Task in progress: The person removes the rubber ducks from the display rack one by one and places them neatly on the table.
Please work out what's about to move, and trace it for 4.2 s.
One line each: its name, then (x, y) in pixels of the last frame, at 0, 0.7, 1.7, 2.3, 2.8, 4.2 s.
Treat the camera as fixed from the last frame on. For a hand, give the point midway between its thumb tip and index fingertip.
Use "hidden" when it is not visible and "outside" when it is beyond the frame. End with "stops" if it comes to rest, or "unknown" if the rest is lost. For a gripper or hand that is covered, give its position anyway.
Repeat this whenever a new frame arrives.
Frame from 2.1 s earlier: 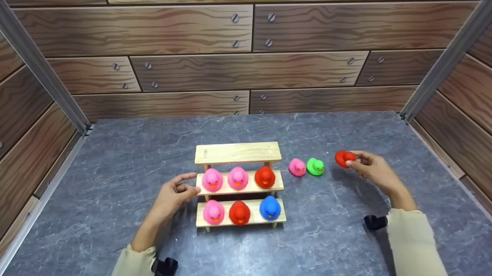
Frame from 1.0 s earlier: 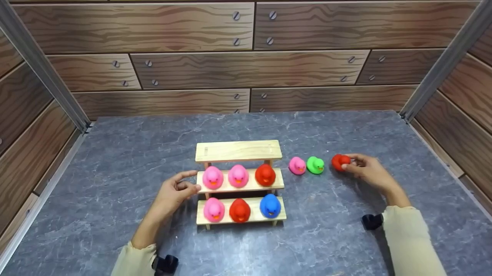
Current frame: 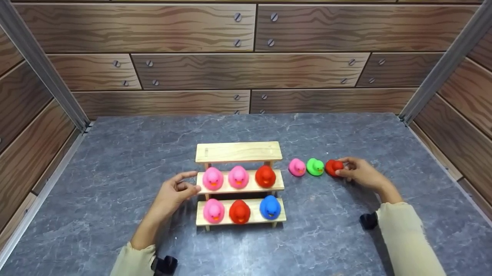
right hand: (340, 170) (339, 171) (343, 165) (331, 168) (322, 173) (280, 183)

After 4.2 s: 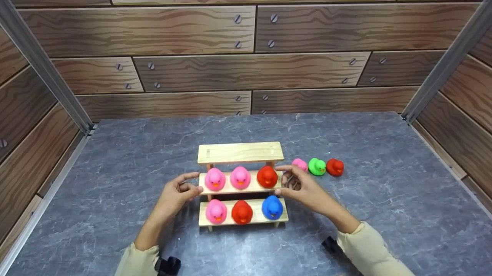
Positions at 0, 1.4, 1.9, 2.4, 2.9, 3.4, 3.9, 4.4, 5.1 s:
red rubber duck: (267, 177) (267, 177) (267, 177) (271, 175) (287, 174) (301, 175) (304, 180) (305, 184) (308, 186)
right hand: (282, 183) (273, 181) (273, 181) (277, 178) (294, 180) (308, 181) (311, 186) (312, 188) (315, 190)

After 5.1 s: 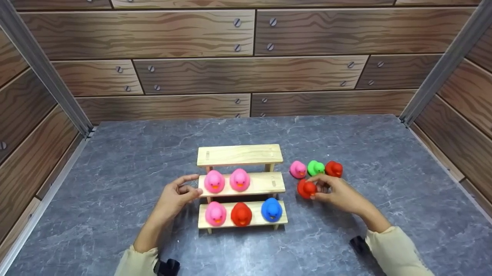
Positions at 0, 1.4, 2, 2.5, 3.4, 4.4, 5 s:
right hand: (314, 192) (309, 195) (310, 192) (312, 188) (304, 181) (275, 180) (259, 180)

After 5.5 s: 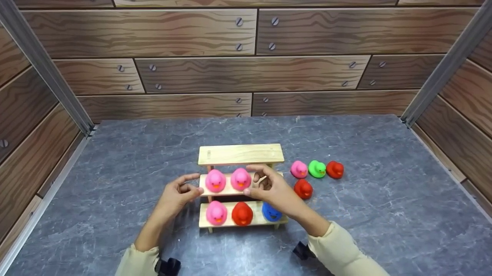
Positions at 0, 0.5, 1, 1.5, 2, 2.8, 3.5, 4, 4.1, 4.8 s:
pink rubber duck: (241, 179) (241, 179) (240, 180) (241, 180) (241, 181) (247, 182) (264, 180) (281, 176) (285, 176) (308, 178)
right hand: (253, 182) (249, 184) (248, 182) (247, 183) (247, 184) (255, 186) (273, 185) (289, 181) (293, 180) (314, 182)

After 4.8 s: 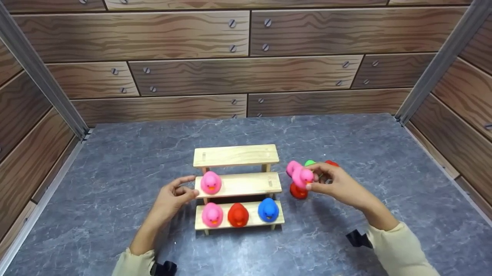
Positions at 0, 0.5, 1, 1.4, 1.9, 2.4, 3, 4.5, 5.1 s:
pink rubber duck: (303, 178) (314, 180) (320, 181) (321, 182) (321, 185) (319, 187) stops
right hand: (310, 182) (321, 185) (326, 186) (327, 187) (328, 190) (327, 191) (326, 191) (327, 188) (326, 184)

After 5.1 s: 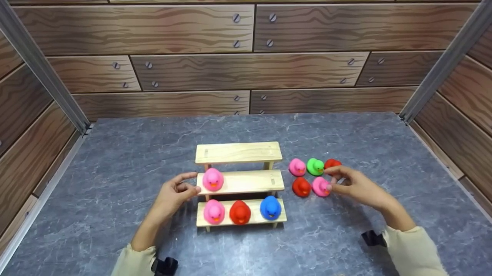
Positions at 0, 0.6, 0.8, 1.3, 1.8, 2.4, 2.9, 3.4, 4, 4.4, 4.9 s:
right hand: (329, 183) (321, 179) (316, 180) (300, 181) (283, 182) (262, 184) (245, 184) (235, 186) (226, 183) (222, 183) (221, 183)

